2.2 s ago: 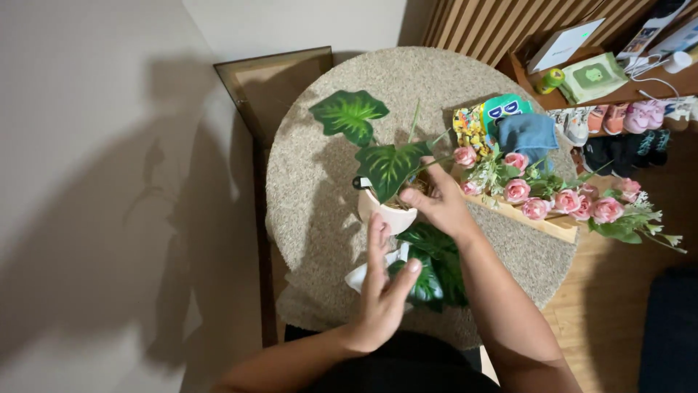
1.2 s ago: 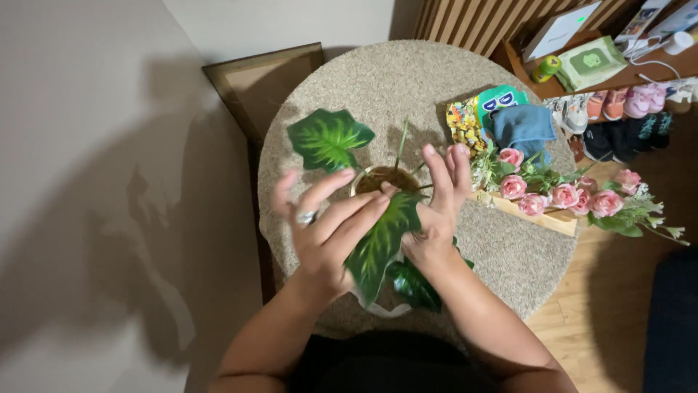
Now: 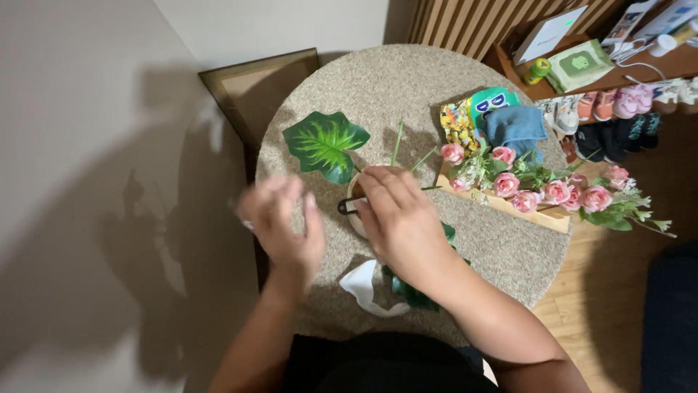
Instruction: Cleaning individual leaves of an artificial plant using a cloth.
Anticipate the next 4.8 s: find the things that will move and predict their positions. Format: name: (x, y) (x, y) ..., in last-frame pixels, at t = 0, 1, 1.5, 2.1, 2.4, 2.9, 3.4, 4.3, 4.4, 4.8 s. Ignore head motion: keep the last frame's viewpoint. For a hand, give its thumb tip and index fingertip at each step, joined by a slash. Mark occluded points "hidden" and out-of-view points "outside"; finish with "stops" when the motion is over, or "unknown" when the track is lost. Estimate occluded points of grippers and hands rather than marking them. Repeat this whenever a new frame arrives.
pale pink plant pot with stems: (373, 203) (366, 208) (378, 195) (375, 177) (365, 122) (356, 118) (359, 125) stops
white cleaning cloth: (364, 290) (364, 290) (364, 290) (364, 290) (364, 290) (349, 284) (418, 272) (531, 257) (530, 248) (542, 228)
green artificial leaf with pale veins: (325, 144) (398, 276) (421, 240) (414, 235) (414, 235) (414, 235) (415, 232) (371, 203) stops
pile of green artificial leaves: (419, 284) (419, 284) (419, 284) (419, 284) (419, 284) (419, 284) (419, 284) (419, 284) (419, 284) (441, 262)
left hand: (308, 192)/(298, 181) (372, 292)/(388, 286) (404, 284)/(431, 262) (404, 211)/(349, 161) (391, 158)/(338, 110) (383, 158)/(317, 113) (419, 256)/(400, 210) (367, 211)/(354, 186) (363, 206)/(345, 184) (439, 294)/(438, 228)
right hand: (356, 198)/(359, 178) (342, 181)/(347, 155) (438, 202)/(431, 188) (399, 207)/(399, 170) (380, 165)/(393, 121) (356, 280)/(348, 262) (430, 268)/(434, 259) (541, 297)/(626, 211) (551, 292)/(627, 213) (553, 286)/(639, 204)

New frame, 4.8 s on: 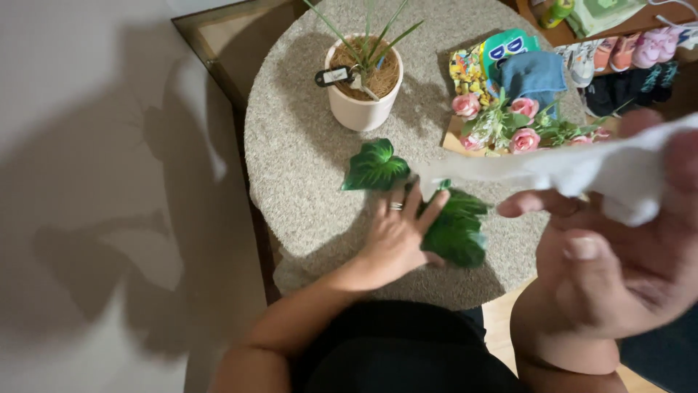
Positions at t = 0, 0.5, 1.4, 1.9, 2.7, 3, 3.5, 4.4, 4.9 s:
white cleaning cloth: (589, 170) (540, 198) (451, 213) (411, 205) (375, 160) (365, 170) (358, 138) (348, 156) (396, 138)
pile of green artificial leaves: (454, 224) (456, 200) stops
left hand: (446, 259)/(446, 191) (431, 268)/(439, 204) (415, 247)/(412, 241) (378, 245)/(381, 239) (366, 215)/(354, 191) (360, 219)/(355, 198) (362, 219)/(356, 191) (354, 212)/(349, 198) (356, 213)/(349, 195)
right hand: (577, 242)/(684, 148) (548, 205)/(586, 179) (460, 175)/(474, 195) (418, 198)/(445, 175) (368, 186)/(362, 165) (352, 220)/(359, 185) (350, 189)/(367, 149) (338, 209)/(350, 175) (409, 145)/(418, 131)

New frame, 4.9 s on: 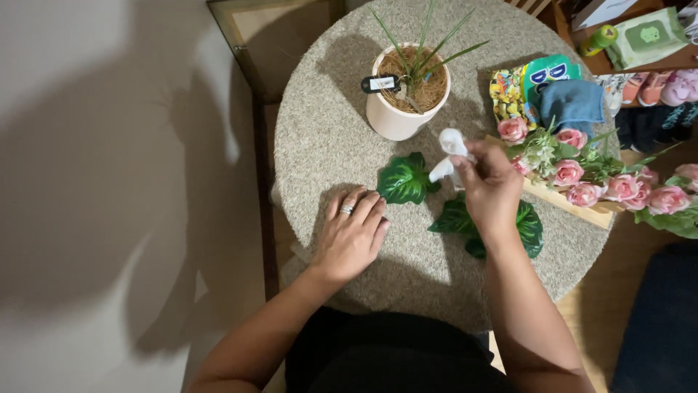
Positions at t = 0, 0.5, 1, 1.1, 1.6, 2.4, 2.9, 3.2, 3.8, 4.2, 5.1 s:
white cleaning cloth: (450, 154) (389, 183) (382, 176) (380, 179) (435, 190) (430, 166) (402, 200) (432, 173) (402, 187) (403, 178) (406, 160)
left hand: (389, 223)/(383, 204) (384, 221)/(380, 205) (382, 219)/(382, 207) (382, 218)/(382, 207) (409, 243)/(401, 202) (407, 237)/(399, 205) (408, 237)/(398, 208) (406, 238)/(400, 206) (408, 236)/(399, 208) (372, 220)/(391, 190) (378, 220)/(391, 198)
right hand: (451, 160)/(462, 147) (409, 203)/(403, 197) (396, 200)/(393, 191) (387, 209)/(384, 196) (450, 207)/(446, 198) (424, 193)/(422, 180) (416, 199)/(404, 196) (440, 174)/(431, 171) (412, 201)/(403, 196) (393, 223)/(385, 209) (407, 195)/(398, 178)

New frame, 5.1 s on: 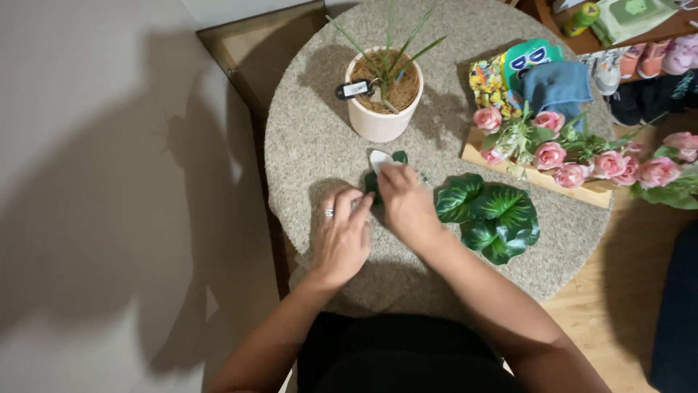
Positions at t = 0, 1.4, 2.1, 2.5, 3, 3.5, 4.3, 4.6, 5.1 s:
white cleaning cloth: (381, 160) (392, 172) (354, 179) (373, 223) (423, 237) (372, 190) (387, 169) (401, 191) (388, 191)
green artificial leaf with pale veins: (387, 177) (384, 178) (394, 175) (394, 180) (389, 173) (377, 188) (378, 197) (380, 200) (378, 203)
left hand: (360, 223)/(371, 200) (358, 216)/(371, 195) (362, 218)/(367, 211) (367, 211)/(369, 189) (384, 191)/(377, 157) (369, 207)/(368, 200) (383, 213)/(378, 198) (378, 216)/(377, 198) (373, 219)/(377, 204)
right hand: (386, 195)/(375, 179) (397, 199)/(392, 193) (373, 215)/(359, 190) (382, 249)/(363, 241) (419, 245)/(424, 232) (381, 199)/(384, 200) (396, 189)/(387, 181) (400, 226)/(384, 203) (398, 212)/(389, 210)

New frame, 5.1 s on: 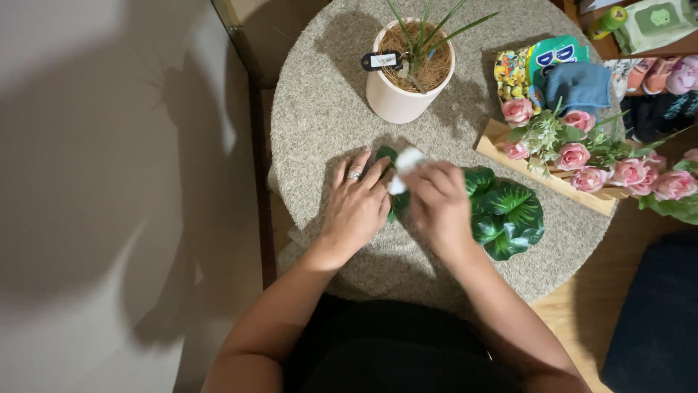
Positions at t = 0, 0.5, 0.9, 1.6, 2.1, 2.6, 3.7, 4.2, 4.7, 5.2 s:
white cleaning cloth: (406, 167) (403, 204) (415, 164) (420, 168) (431, 160) (452, 177) (416, 190) (395, 165) (397, 162) (398, 184)
green artificial leaf with pale veins: (393, 179) (400, 173) (396, 182) (404, 179) (406, 171) (409, 184) (400, 178) (402, 187) (401, 185) (402, 175)
left hand: (386, 195)/(391, 181) (381, 194)/(392, 178) (384, 195)/(394, 178) (401, 191)/(399, 172) (409, 191)/(405, 165) (388, 196)/(408, 180) (392, 202)/(393, 196) (394, 201)/(393, 195) (394, 199)/(393, 194) (387, 205)/(392, 195)
right hand: (412, 190)/(404, 187) (399, 232)/(387, 225) (417, 192)/(407, 185) (424, 199)/(409, 182) (415, 199)/(412, 173) (443, 202)/(435, 188) (424, 212)/(409, 205) (413, 179)/(396, 171) (415, 183)/(396, 169) (404, 214)/(394, 197)

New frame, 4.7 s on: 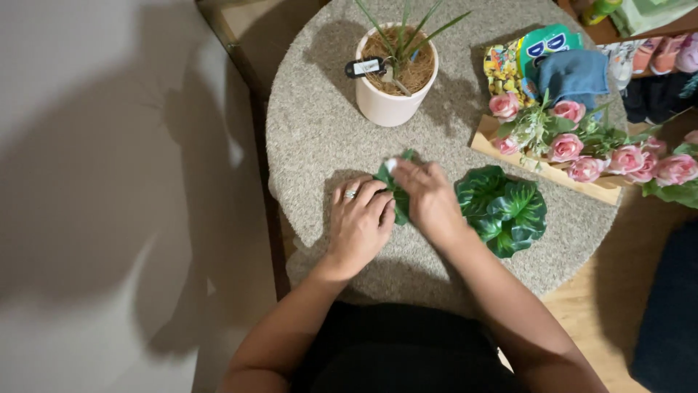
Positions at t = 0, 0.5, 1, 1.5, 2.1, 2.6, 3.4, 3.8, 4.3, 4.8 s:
white cleaning cloth: (393, 166) (395, 187) (403, 204) (400, 157) (406, 199) (399, 178) (403, 186) (412, 182) (373, 175) (391, 198)
green artificial leaf with pale veins: (398, 189) (399, 179) (401, 179) (398, 188) (403, 177) (398, 184) (390, 194) (390, 192) (382, 199) (389, 188)
left hand: (391, 203)/(390, 198) (385, 209)/(389, 199) (387, 203)/(393, 197) (387, 205)/(391, 200) (384, 208)/(390, 200) (395, 205)/(394, 198) (380, 199)/(379, 187) (383, 200)/(369, 168) (388, 203)/(362, 152) (385, 197)/(380, 194)
right hand: (413, 185)/(393, 173) (403, 217)/(393, 200) (411, 233)/(400, 220) (418, 190)/(405, 162) (417, 231)/(398, 225) (404, 187)/(403, 178) (414, 177)/(403, 171) (419, 194)/(410, 192) (381, 178)/(376, 174) (410, 196)/(399, 195)

